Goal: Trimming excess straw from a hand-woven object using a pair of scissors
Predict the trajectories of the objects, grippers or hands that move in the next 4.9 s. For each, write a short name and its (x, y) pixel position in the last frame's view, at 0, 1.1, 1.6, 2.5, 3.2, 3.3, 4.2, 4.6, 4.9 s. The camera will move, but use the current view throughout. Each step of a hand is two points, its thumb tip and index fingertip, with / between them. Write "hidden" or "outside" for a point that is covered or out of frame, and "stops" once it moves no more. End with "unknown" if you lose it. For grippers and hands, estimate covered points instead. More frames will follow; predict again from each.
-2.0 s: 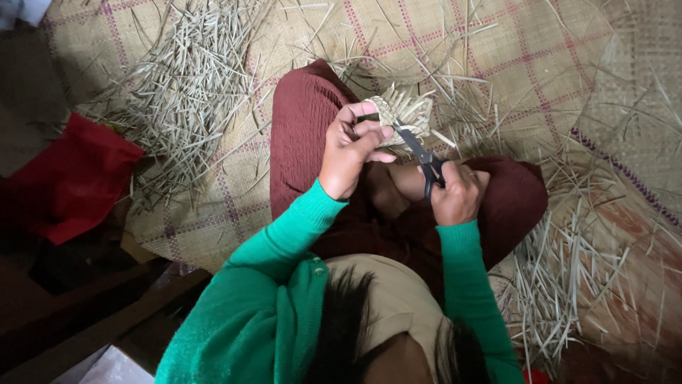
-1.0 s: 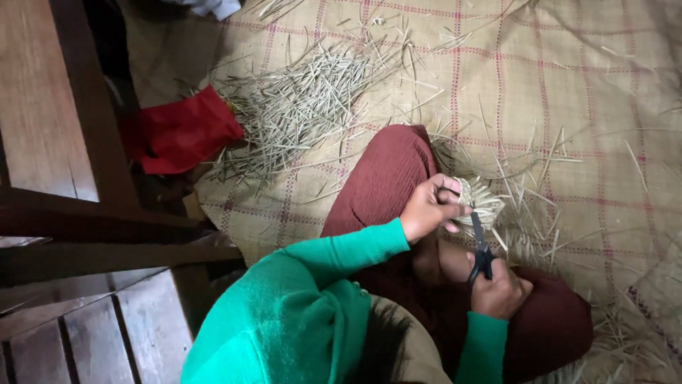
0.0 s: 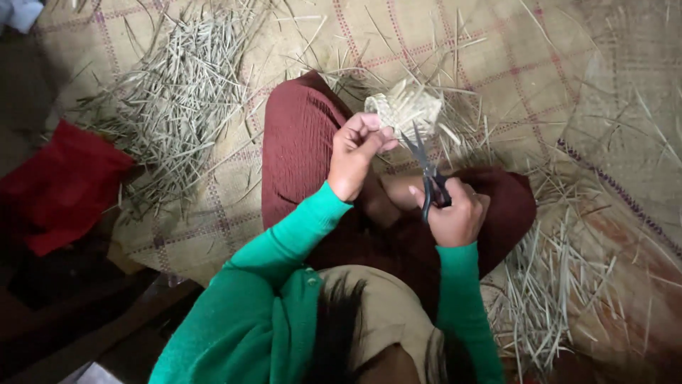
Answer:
small woven straw basket: (406, 110) (409, 125) (409, 128) stops
left hand: (383, 132)/(383, 125) (397, 146)/(391, 129) (397, 151)/(392, 131) (399, 151)/(393, 131) (393, 137)/(390, 132) (394, 138)/(392, 132) (401, 148)/(401, 138) (400, 149)/(398, 140) (396, 148)/(394, 140)
right hand: (410, 186)/(440, 198) (417, 180)/(435, 194) (410, 181)/(430, 193) (406, 185)/(429, 192) (415, 190)/(443, 204) (416, 188)/(443, 203) (410, 184)/(439, 197) (418, 183)/(437, 195) (431, 194)/(439, 197)

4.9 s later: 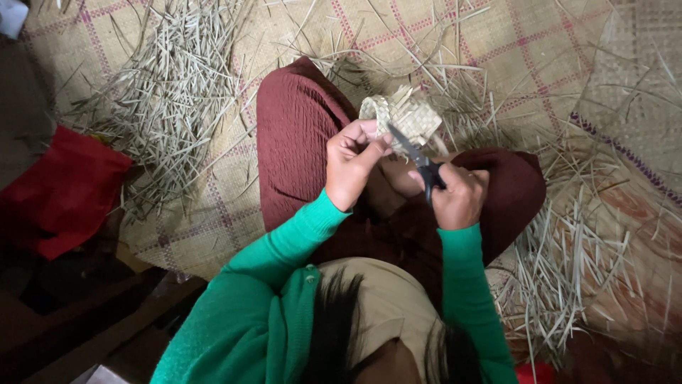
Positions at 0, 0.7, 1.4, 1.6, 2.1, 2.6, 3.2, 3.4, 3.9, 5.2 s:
left hand: (390, 138)/(387, 129) (380, 131)/(384, 133) (381, 129)/(390, 136) (382, 129)/(392, 137) (385, 132)/(389, 141) (384, 131)/(388, 140) (387, 135)/(392, 140) (391, 137)/(396, 141) (396, 142)/(397, 148) (393, 138)/(400, 146)
right hand: (430, 182)/(439, 185) (409, 184)/(440, 195) (406, 175)/(435, 185) (408, 174)/(435, 182) (437, 176)/(438, 183) (419, 175)/(436, 180) (410, 182)/(442, 192) (413, 179)/(440, 186) stops

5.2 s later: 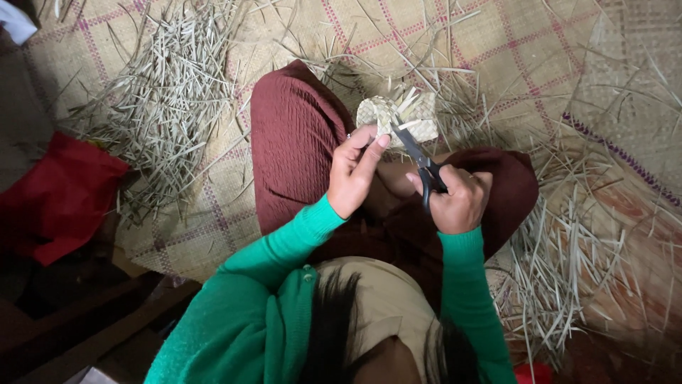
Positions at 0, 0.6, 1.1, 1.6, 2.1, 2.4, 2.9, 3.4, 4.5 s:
small woven straw basket: (399, 117) (403, 120) (391, 111) (395, 116) (396, 124) (401, 119) (410, 116) (407, 116) (383, 112)
black-handled scissors: (423, 163) (419, 162) (426, 167) (422, 166) (423, 155) (426, 161) (429, 155) (429, 151) (416, 165)
left hand: (389, 137)/(397, 145) (381, 131)/(390, 136) (379, 134)/(386, 140) (372, 134)/(382, 141) (385, 138)/(389, 149) (391, 144)/(401, 144) (402, 139)/(411, 140) (399, 139)/(406, 146) (363, 120)/(363, 124)
right hand: (409, 177)/(436, 184) (423, 177)/(433, 185) (405, 189)/(439, 189) (407, 185)/(438, 189) (409, 177)/(438, 183) (402, 174)/(436, 179) (409, 165)/(443, 180) (412, 165)/(443, 176) (395, 174)/(417, 182)

